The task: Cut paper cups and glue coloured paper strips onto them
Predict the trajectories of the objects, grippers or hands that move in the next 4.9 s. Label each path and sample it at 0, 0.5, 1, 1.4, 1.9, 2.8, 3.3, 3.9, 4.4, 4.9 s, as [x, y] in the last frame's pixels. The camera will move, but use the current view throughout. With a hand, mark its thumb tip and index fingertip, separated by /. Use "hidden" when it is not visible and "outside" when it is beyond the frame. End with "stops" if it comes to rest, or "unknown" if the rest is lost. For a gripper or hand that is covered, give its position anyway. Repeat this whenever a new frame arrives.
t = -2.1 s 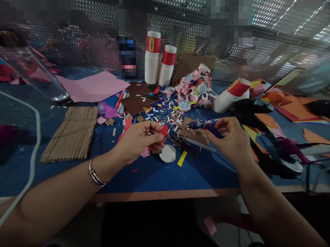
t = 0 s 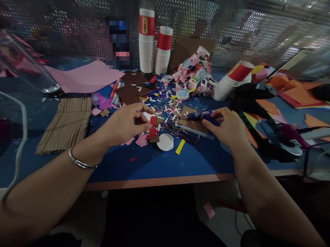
blue hot glue gun: [204, 116] [204, 117] [206, 113] [203, 111] [199, 111] [195, 113] [195, 112] [196, 112] [196, 111] [207, 109]
small corrugated cardboard piece: [154, 139] [156, 137] [155, 135] [163, 126] [162, 126] [163, 130] [164, 130] [163, 129] [163, 129] [160, 118]
left hand: [152, 127]/[153, 117] [151, 139]/[152, 140] [155, 135]/[155, 138] [164, 130]/[160, 137] [166, 131]/[163, 135] [170, 138]/[164, 136] [172, 140]/[163, 134] [173, 139]/[162, 133] [173, 139]/[162, 133] [166, 123]/[157, 121]
right hand: [203, 121]/[212, 118] [203, 123]/[212, 117] [206, 120]/[215, 115] [201, 121]/[213, 114] [201, 124]/[211, 119] [199, 125]/[209, 125] [200, 125]/[210, 130] [199, 125]/[210, 130] [201, 124]/[209, 130] [207, 118]/[216, 120]

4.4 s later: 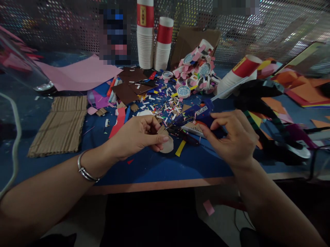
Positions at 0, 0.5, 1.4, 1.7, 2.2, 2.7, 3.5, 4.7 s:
blue hot glue gun: [199, 113] [210, 109] [202, 118] stops
small corrugated cardboard piece: [162, 131] [159, 118] [141, 99] [143, 100] [140, 102] [148, 116] [153, 123] [155, 122]
red paper strip: [153, 124] [153, 124] [153, 124] [153, 124] [154, 120] [159, 118] [158, 126] [153, 111]
left hand: [172, 142]/[161, 135] [165, 125]/[156, 122] [145, 102]/[139, 101] [146, 103]/[140, 102] [144, 104]/[136, 104] [149, 117]/[149, 116] [159, 127]/[153, 133] [161, 121]/[151, 120]
right hand: [203, 125]/[212, 132] [209, 118]/[219, 120] [159, 125]/[160, 122] [154, 126]/[157, 122] [156, 123]/[157, 125] [164, 119]/[169, 123] [161, 126]/[168, 129] [154, 122]/[162, 124]

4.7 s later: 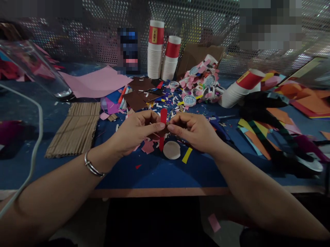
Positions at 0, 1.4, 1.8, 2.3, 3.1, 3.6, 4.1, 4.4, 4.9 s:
small corrugated cardboard piece: [164, 128] [165, 127] [164, 126] [163, 125] [178, 133] [178, 133] [174, 134] stops
red paper strip: [163, 118] [164, 116] [163, 115] [161, 116] [182, 138] [182, 138] [179, 137] [179, 137] [177, 138]
left hand: [172, 128]/[161, 126] [169, 126]/[162, 127] [167, 124]/[161, 124] [165, 124]/[160, 124] [163, 128]/[163, 126] [164, 131]/[167, 131] [167, 133]/[168, 129] [166, 134]/[170, 130] [164, 132]/[169, 127]
right hand: [165, 128]/[171, 130] [215, 128]/[220, 128] [206, 130]/[218, 127] [207, 131]/[217, 127] [209, 130]/[219, 125] [182, 142]/[186, 140] [184, 140]/[186, 141] [188, 137]/[189, 141] [177, 136]/[181, 138]

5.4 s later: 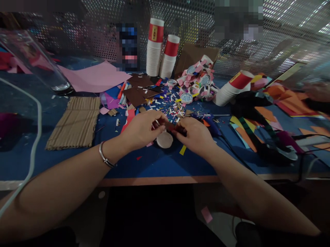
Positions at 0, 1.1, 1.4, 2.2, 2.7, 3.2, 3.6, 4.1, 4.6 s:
blue hot glue gun: [211, 123] [205, 120] [208, 121] [209, 116] [203, 115] stops
small corrugated cardboard piece: [170, 127] [162, 116] [166, 124] [166, 120] [169, 124] [170, 127] stops
red paper strip: [174, 132] [160, 126] [162, 133] [164, 130] [164, 134] [164, 136] stops
left hand: [164, 128]/[167, 125] [161, 117]/[160, 119] [163, 126]/[163, 129] [165, 121]/[162, 122] [168, 126]/[165, 129] [169, 128]/[166, 131] stops
right hand: [174, 131]/[178, 132] [199, 122]/[202, 123] [203, 126]/[211, 121] [207, 124]/[216, 120] [205, 127]/[215, 125] [205, 127]/[214, 129] [205, 127]/[213, 132] stops

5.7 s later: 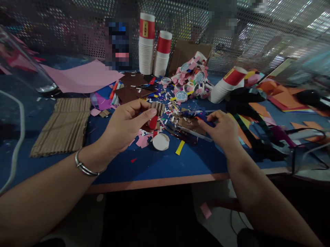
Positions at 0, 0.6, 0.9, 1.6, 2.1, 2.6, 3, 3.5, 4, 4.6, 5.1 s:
small corrugated cardboard piece: [158, 109] [154, 111] [153, 109] [153, 109] [154, 112] [158, 112] [156, 117] [159, 125] [158, 130] [159, 130] [160, 127]
red paper strip: [153, 121] [149, 122] [149, 120] [148, 120] [149, 123] [153, 122] [146, 124] [144, 124] [147, 127] [148, 123] [149, 126]
red paper strip: [155, 134] [155, 134] [155, 134] [157, 130] [157, 123] [165, 116] [169, 115] [163, 128] [161, 134] hidden hidden
left hand: [157, 111]/[154, 114] [153, 112]/[151, 114] [151, 110]/[150, 113] [151, 110]/[151, 112] [154, 112]/[152, 114] [157, 112]/[155, 114] [156, 115]/[155, 118] [160, 127]/[158, 130] [163, 133]/[159, 136] [163, 125]/[156, 134] [165, 131]/[161, 133]
right hand: [200, 122]/[209, 122] [168, 136]/[166, 136] [162, 134]/[162, 135] [158, 135]/[158, 133] [163, 123]/[165, 123] [164, 119]/[166, 119] [169, 118]/[171, 117] [159, 131]/[169, 134] [158, 138]/[166, 137] [157, 136]/[169, 136] [158, 134]/[168, 134]

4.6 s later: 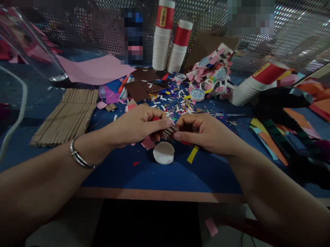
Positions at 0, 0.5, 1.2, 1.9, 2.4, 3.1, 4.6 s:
small corrugated cardboard piece: [169, 130] [171, 127] [171, 126] [171, 120] [169, 119] [173, 125] [172, 115]
red paper strip: hidden hidden [175, 133] [175, 127] [174, 125] [176, 122] [174, 110]
left hand: [175, 125]/[165, 134] [176, 132]/[171, 134] [176, 135]/[171, 133] [177, 132]/[170, 129] [172, 127]/[167, 127] [174, 125]/[168, 125] [183, 125]/[166, 116]
right hand: [167, 138]/[182, 139] [168, 135]/[180, 136] [169, 133]/[182, 136] [171, 127]/[180, 130] [172, 129]/[179, 128] [177, 122]/[182, 120] [183, 125]/[177, 124]

